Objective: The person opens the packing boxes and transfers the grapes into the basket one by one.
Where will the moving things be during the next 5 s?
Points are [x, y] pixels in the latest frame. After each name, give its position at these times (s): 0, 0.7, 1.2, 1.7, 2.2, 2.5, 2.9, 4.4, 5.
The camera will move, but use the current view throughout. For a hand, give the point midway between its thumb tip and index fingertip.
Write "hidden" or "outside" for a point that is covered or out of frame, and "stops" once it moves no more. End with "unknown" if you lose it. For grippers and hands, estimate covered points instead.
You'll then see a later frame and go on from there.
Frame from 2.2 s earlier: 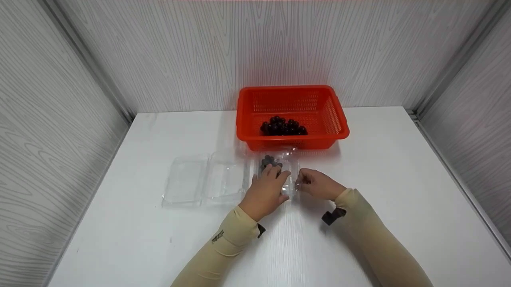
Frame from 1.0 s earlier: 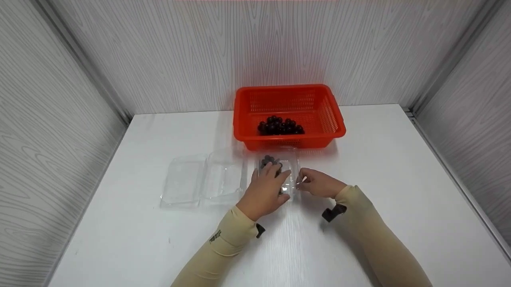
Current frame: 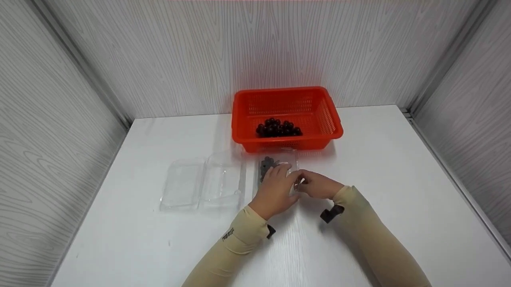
left hand: [297, 179] [293, 180] [292, 180] [292, 178] [291, 178] [291, 177] [288, 168] [288, 185] [290, 187]

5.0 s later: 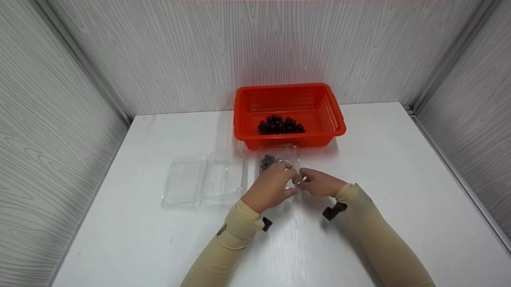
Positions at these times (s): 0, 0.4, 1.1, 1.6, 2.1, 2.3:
left hand: [293, 184] [299, 182] [302, 172] [288, 166] [262, 163] [252, 166]
right hand: [294, 181] [294, 181] [305, 180] [308, 181] stops

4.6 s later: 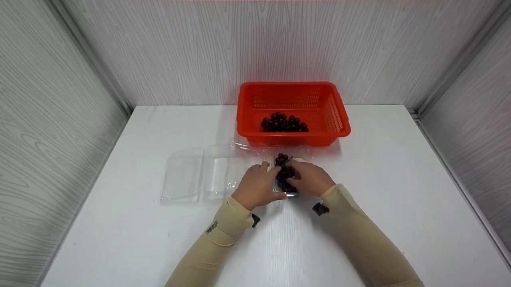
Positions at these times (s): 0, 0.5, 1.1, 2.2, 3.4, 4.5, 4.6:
bunch of dark grapes: [285, 173] [285, 173] [286, 174] [285, 174] [288, 163] [298, 152] [298, 152]
right hand: [283, 169] [283, 172] [284, 176] [287, 175] [290, 164] [299, 154] [300, 154]

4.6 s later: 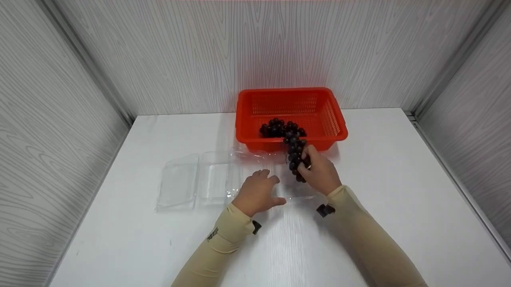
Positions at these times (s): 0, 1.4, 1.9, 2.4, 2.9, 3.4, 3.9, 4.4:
bunch of dark grapes: [296, 156] [298, 154] [300, 152] [303, 152] [304, 151] [306, 149] [309, 145] [311, 140]
left hand: [278, 189] [279, 188] [279, 188] [279, 187] [278, 184] [275, 182] [270, 178] [269, 176]
right hand: [298, 159] [301, 155] [302, 153] [303, 151] [304, 149] [306, 147] [309, 145] [312, 140]

